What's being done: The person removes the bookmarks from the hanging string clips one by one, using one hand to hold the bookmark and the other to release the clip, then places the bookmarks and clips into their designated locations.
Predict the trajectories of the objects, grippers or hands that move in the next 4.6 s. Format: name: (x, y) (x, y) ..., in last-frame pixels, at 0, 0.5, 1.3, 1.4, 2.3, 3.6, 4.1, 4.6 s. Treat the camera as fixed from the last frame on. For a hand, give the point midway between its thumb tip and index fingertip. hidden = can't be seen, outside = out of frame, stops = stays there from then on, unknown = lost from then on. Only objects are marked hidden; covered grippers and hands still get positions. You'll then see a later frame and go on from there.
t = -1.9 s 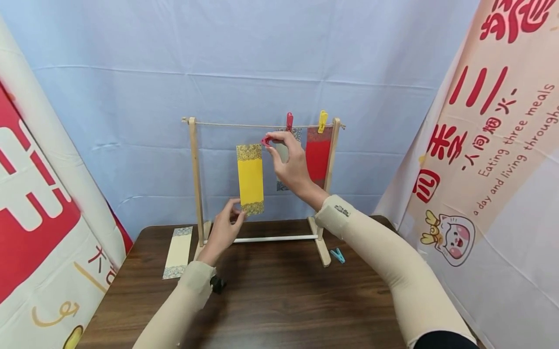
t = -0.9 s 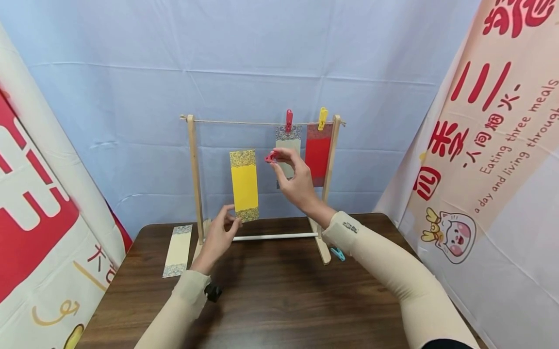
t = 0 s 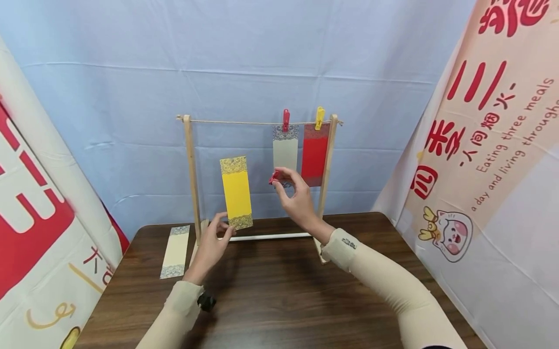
yellow bookmark: (237, 193) (231, 199) (226, 207) (226, 208) (217, 218) (194, 231) (180, 234) (172, 234)
red clothespin: (274, 178) (281, 189) (292, 206) (294, 207) (309, 222) (331, 231) (337, 232) (343, 232)
left hand: (240, 221) (234, 226) (228, 235) (228, 236) (219, 246) (195, 259) (183, 262) (173, 261)
right hand: (281, 176) (285, 188) (297, 205) (299, 206) (315, 220) (337, 230) (343, 232) (349, 232)

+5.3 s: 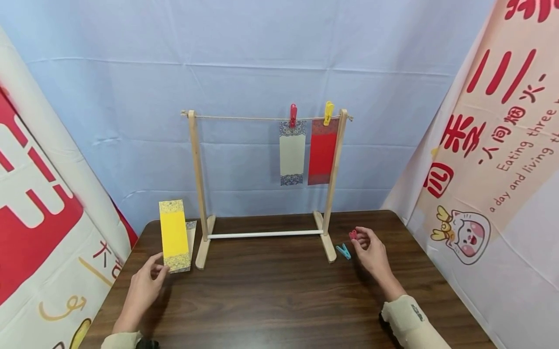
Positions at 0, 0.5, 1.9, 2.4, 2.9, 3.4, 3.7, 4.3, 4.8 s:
yellow bookmark: (175, 236) (175, 240) (180, 250) stops
red clothespin: (353, 235) (353, 237) (353, 244) (352, 244) (351, 244) (352, 245) (351, 246) stops
left hand: (172, 260) (172, 263) (174, 267) (175, 267) (174, 268) (173, 268) (173, 269) (176, 264) (193, 255)
right hand: (360, 233) (362, 237) (360, 244) (359, 245) (358, 244) (358, 244) (357, 242) (357, 232) (350, 220)

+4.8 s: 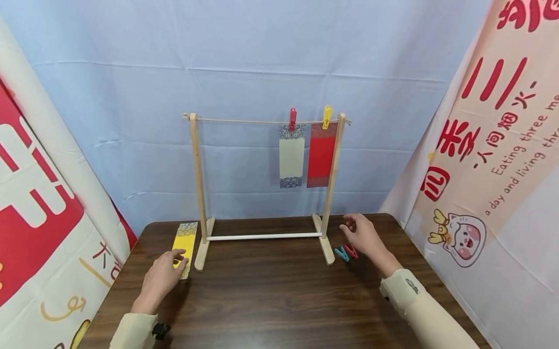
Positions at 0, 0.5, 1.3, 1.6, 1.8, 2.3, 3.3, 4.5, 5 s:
left hand: (193, 257) (204, 243) (222, 225) (233, 219) (239, 214) (249, 208) (272, 192) (287, 188) (288, 188)
right hand: (348, 222) (344, 210) (336, 192) (330, 184) (327, 179) (320, 169) (310, 133) (297, 114) (296, 114)

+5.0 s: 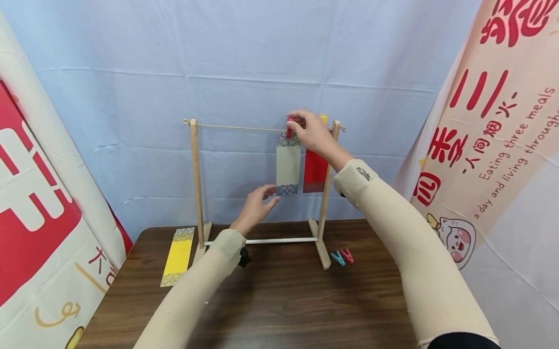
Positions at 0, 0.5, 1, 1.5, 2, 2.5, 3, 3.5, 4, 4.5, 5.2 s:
pale green bookmark with blue patterned ends: (287, 165) (288, 165) (288, 168) (287, 168) (286, 167) (284, 168) (280, 171) (277, 174) (274, 175) (269, 179) (265, 182)
left hand: (285, 192) (286, 195) (285, 198) (286, 196) (284, 194) (281, 194) (278, 197) (275, 199) (272, 201) (268, 205) (266, 208)
right hand: (293, 120) (294, 121) (294, 124) (295, 125) (296, 126) (297, 123) (299, 120) (300, 119) (303, 121) (302, 124) (307, 129)

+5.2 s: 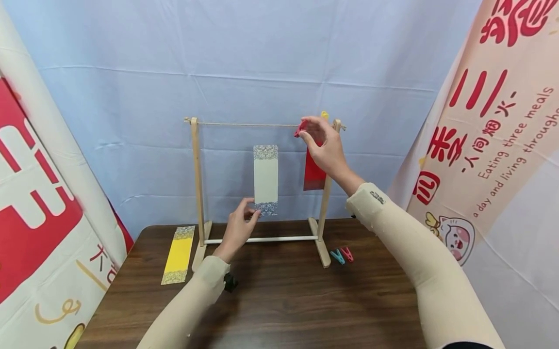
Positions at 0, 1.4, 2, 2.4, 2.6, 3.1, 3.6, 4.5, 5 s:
pale green bookmark with blue patterned ends: (266, 180) (254, 187) (251, 192) (248, 195) (245, 198) (244, 202) (240, 207) (228, 217) (218, 224)
red clothespin: (300, 129) (301, 156) (300, 175) (299, 185) (299, 191) (302, 201) (307, 210) (319, 224) (325, 231)
left hand: (266, 206) (256, 214) (252, 219) (250, 222) (248, 224) (246, 229) (243, 235) (231, 244) (219, 252)
right hand: (307, 128) (307, 155) (306, 172) (305, 184) (306, 190) (309, 201) (314, 209) (324, 223) (330, 231)

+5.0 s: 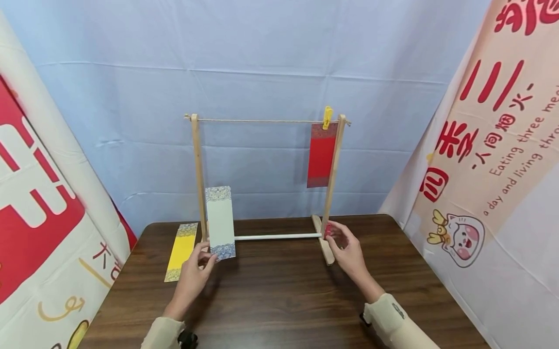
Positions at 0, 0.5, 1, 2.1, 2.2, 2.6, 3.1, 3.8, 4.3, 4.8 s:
pale green bookmark with blue patterned ends: (220, 222) (211, 227) (199, 233) (176, 241) (175, 242) (176, 245) (176, 248) (178, 252) stops
red clothespin: (328, 230) (336, 236) (343, 242) (346, 252) (348, 253) (350, 257) (351, 261) stops
left hand: (222, 250) (211, 254) (197, 260) (174, 266) (173, 267) (172, 269) (171, 269) (173, 270) stops
right hand: (334, 230) (341, 236) (347, 242) (352, 253) (353, 254) (356, 257) (356, 262) stops

